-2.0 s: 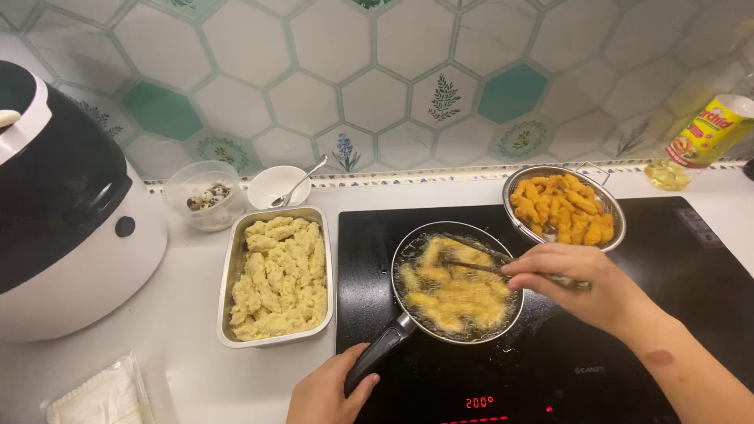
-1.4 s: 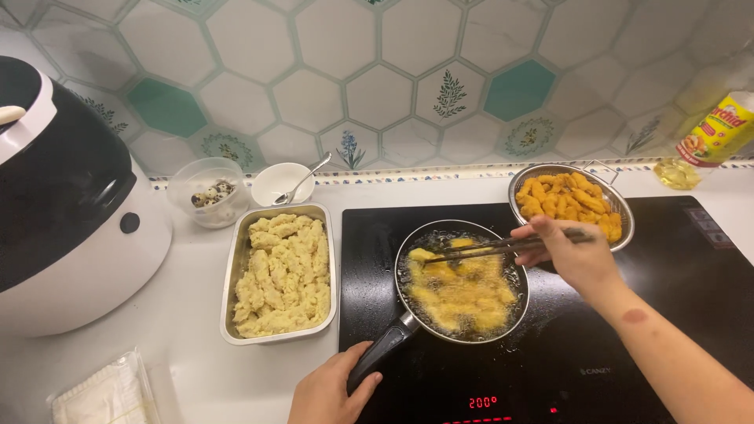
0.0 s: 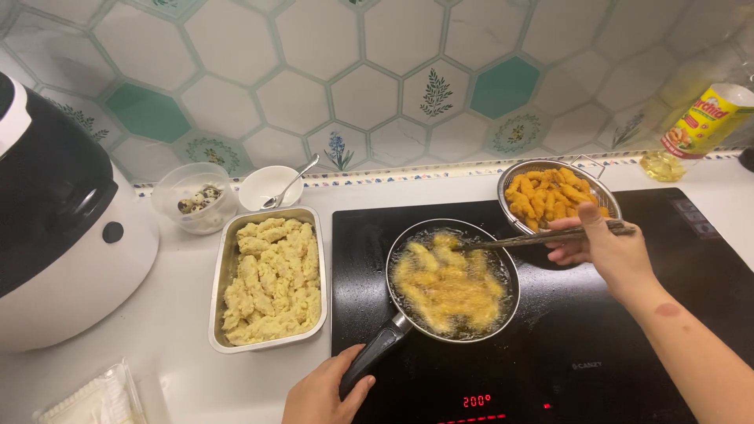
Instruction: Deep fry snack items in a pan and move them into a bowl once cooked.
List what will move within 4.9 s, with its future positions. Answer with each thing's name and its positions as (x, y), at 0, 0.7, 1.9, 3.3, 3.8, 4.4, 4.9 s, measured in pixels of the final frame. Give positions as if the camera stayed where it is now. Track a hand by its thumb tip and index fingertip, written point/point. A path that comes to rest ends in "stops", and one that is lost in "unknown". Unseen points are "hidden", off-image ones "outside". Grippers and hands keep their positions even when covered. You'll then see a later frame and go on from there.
pair of dark chopsticks: (549, 237) (562, 249) (537, 302) (524, 289) (506, 311) (484, 315) (518, 274)
right hand: (587, 204)/(557, 229) (597, 222)/(570, 238) (556, 296)/(543, 299) (556, 263)/(531, 276) (508, 331)/(498, 314) (481, 351)/(476, 324) (566, 247)/(536, 265)

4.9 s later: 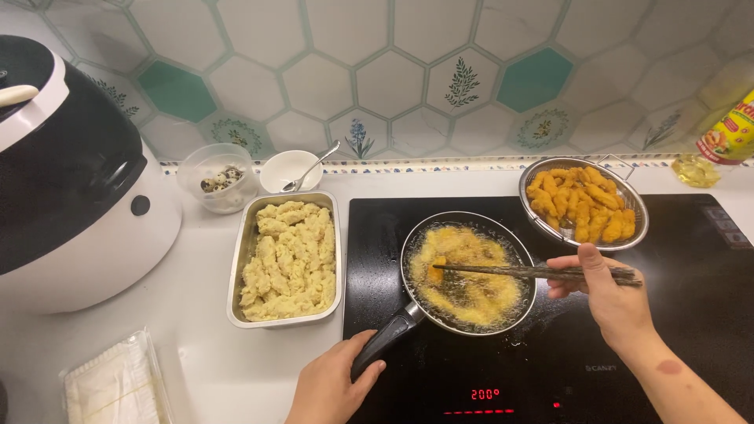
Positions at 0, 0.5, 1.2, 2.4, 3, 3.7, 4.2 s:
pair of dark chopsticks: (536, 272) (520, 272) (493, 271) (527, 284) (547, 245) (556, 267) (542, 257)
golden battered snack piece: (436, 272) (445, 291) stops
right hand: (589, 248)/(555, 265) (544, 267)/(530, 262) (503, 274)/(496, 265) (527, 309)/(512, 291) (585, 222)/(561, 239) (616, 246)/(578, 261) (560, 253)/(549, 248)

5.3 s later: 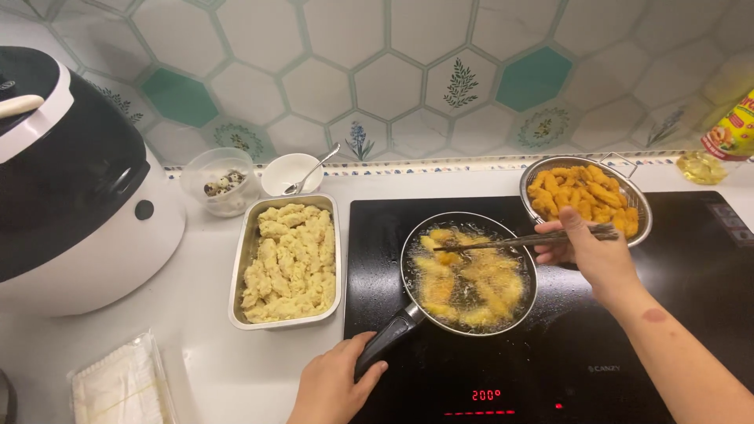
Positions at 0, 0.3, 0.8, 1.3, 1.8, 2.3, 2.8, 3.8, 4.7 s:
pair of dark chopsticks: (525, 240) (523, 246) (569, 274) (576, 285) (597, 285) (563, 299) (603, 266) (599, 291) (592, 287)
pale battered snack strip: hidden hidden (490, 303) (490, 303) (490, 303) (490, 303) (490, 303) (492, 280) (477, 278)
right hand: (570, 213)/(545, 232) (554, 228)/(534, 233) (580, 257)/(569, 266) (596, 273)/(580, 278) (593, 292)/(594, 281) (560, 329)/(554, 302) (657, 233)/(622, 258) (615, 272)/(607, 272) (648, 258)/(611, 278)

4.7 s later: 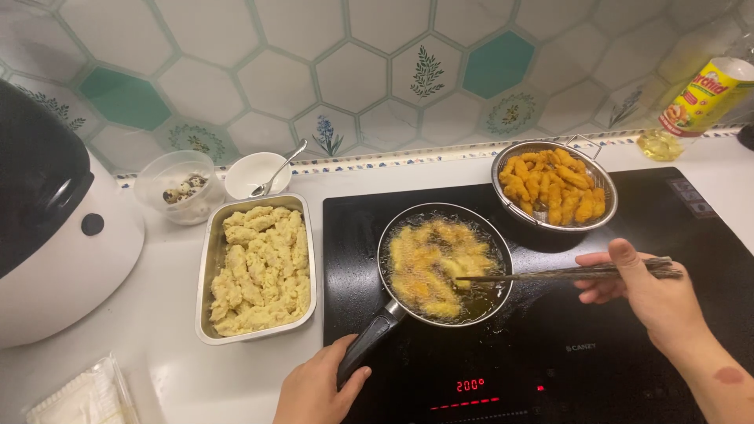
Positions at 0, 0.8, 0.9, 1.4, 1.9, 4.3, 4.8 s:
pair of dark chopsticks: (568, 273) (537, 328) (537, 317) (564, 283) (545, 262) (658, 222) (513, 295)
pale battered snack strip: (456, 273) (446, 261) (446, 261) (446, 261) hidden hidden hidden
yellow battered snack strip: (439, 309) (446, 306) (451, 299) (458, 300) (464, 307) stops
right hand: (619, 242)/(584, 263) (529, 344)/(529, 328) (533, 337)/(531, 324) (601, 257)/(576, 263) (573, 245)/(552, 250) (708, 199)/(672, 215) (526, 291)/(517, 289)

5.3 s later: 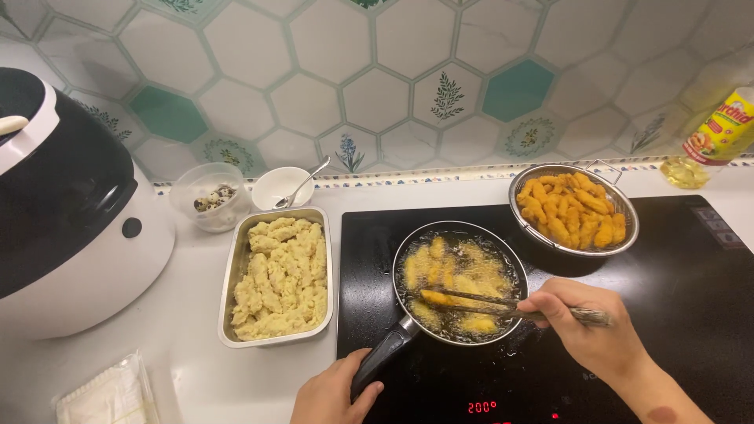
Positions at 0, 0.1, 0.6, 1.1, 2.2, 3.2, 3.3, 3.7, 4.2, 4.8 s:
pair of dark chopsticks: (516, 307) (529, 306) (543, 287) (505, 296) (555, 287) (713, 228) (691, 229) (538, 282) (549, 282) (534, 287)
golden battered snack piece: hidden hidden (432, 273) (432, 273) (447, 271) (617, 194) hidden hidden hidden hidden
golden battered snack piece: hidden hidden hidden hidden hidden (453, 261) (453, 261) (453, 261) (444, 268) (443, 272)
right hand: (533, 302)/(527, 307) (553, 298)/(540, 303) (571, 272)/(554, 275) (519, 289)/(512, 282) (633, 257)/(593, 278) (743, 212)/(720, 222) (726, 218)/(700, 226) (560, 277)/(546, 273) (604, 257)/(570, 276) (587, 264)/(557, 280)

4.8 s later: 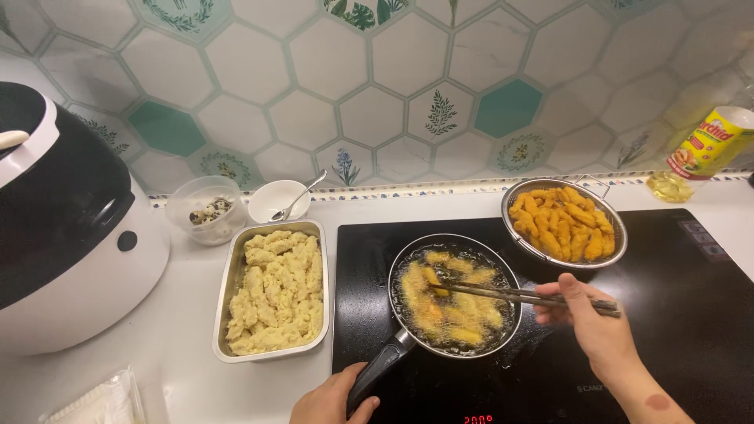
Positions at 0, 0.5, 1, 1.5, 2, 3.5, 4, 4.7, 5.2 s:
pair of dark chopsticks: (525, 297) (532, 276) (543, 297) (539, 315) (551, 331) (573, 333) (551, 313) (544, 324) (506, 346)
pale battered snack strip: hidden (467, 302) (466, 275) (463, 289) (457, 297) hidden hidden hidden hidden
right hand: (575, 275)/(547, 290) (548, 271)/(540, 268) (556, 291)/(550, 289) (535, 321)/(534, 312) (557, 340)/(552, 332) (587, 327)/(576, 319) (572, 315)/(558, 311) (581, 305)/(558, 313) (506, 354)/(501, 341)

